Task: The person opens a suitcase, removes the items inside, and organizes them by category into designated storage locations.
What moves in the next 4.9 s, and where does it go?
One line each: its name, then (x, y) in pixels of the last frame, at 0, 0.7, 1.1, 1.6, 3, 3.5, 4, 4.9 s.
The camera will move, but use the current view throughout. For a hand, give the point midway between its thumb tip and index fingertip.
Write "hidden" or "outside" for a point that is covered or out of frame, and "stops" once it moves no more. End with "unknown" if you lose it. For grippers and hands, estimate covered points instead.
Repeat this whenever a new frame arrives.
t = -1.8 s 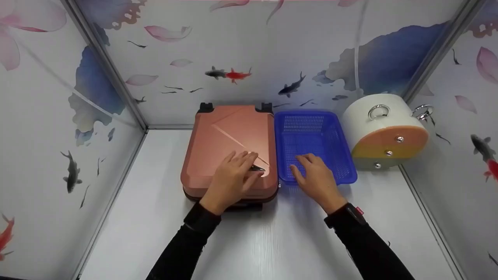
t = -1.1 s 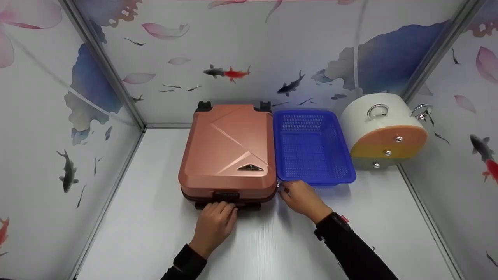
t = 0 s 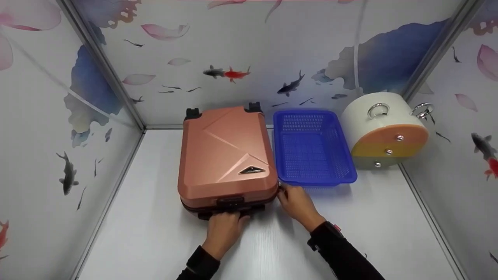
left hand: (245, 222) (246, 223) (246, 223) (246, 220) (257, 214) (254, 212) (247, 217) (192, 217)
right hand: (282, 191) (286, 209) (269, 216) (261, 217) (249, 176) unknown

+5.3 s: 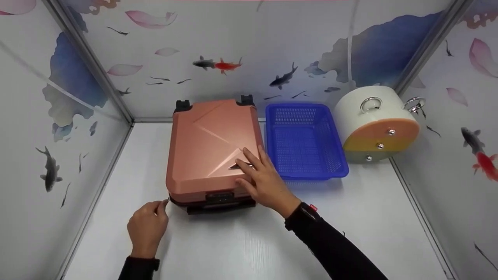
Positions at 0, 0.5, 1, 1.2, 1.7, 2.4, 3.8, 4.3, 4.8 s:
rose-gold hard-shell suitcase: (216, 155) (216, 154) (215, 154) (214, 154) (205, 157) (199, 158) (194, 149) stops
left hand: (169, 203) (169, 177) (204, 162) (205, 165) (198, 166) (192, 162) (175, 161) (175, 160) (182, 168)
right hand: (240, 171) (240, 170) (240, 169) (241, 167) (238, 165) (230, 167) (231, 160) stops

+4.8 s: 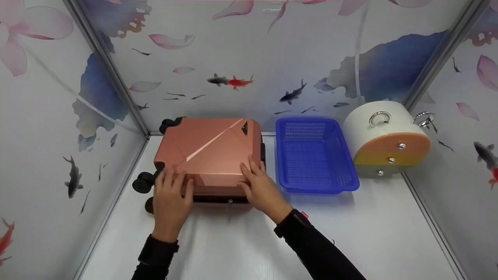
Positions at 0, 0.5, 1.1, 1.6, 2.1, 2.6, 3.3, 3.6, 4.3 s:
left hand: (195, 178) (236, 210) (233, 210) (199, 211) (161, 208) (147, 193) (184, 173) (196, 184) (188, 170)

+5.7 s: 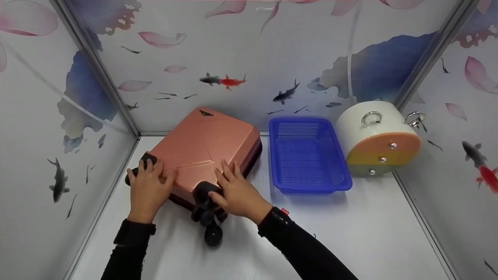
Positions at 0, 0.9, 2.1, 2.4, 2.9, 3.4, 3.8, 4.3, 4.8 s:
left hand: (175, 166) (174, 168) (180, 176) (180, 176) (181, 177) (181, 177) (181, 177) (181, 177) (210, 211)
right hand: (217, 180) (234, 171) (257, 207) (256, 212) (234, 218) (214, 219) (214, 194) (231, 172) (230, 173)

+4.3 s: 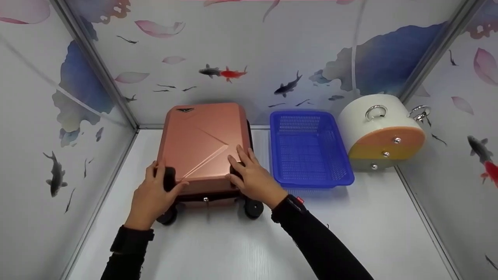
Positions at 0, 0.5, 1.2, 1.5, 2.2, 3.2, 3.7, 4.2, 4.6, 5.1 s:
left hand: (180, 172) (210, 206) (206, 208) (191, 211) (172, 205) (166, 197) (162, 197) (146, 183) (189, 172) (195, 177)
right hand: (232, 166) (230, 168) (230, 168) (230, 168) (231, 168) (232, 169) (233, 170) (255, 164) (253, 166) (251, 168)

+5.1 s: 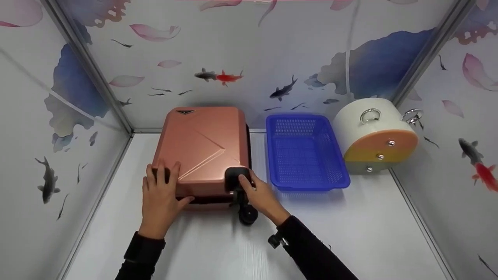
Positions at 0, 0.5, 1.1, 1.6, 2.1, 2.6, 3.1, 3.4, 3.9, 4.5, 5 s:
rose-gold hard-shell suitcase: (204, 157) (209, 155) (215, 151) (215, 148) (213, 146) (207, 142) (193, 144) (183, 144) (175, 151) (178, 157) (179, 158)
left hand: (192, 181) (198, 177) (206, 172) (208, 172) (203, 171) (185, 163) (159, 157) (145, 160) (137, 173) (142, 184) (145, 190)
right hand: (248, 172) (251, 169) (258, 164) (259, 154) (258, 153) (260, 179) (264, 185) (265, 193) stops

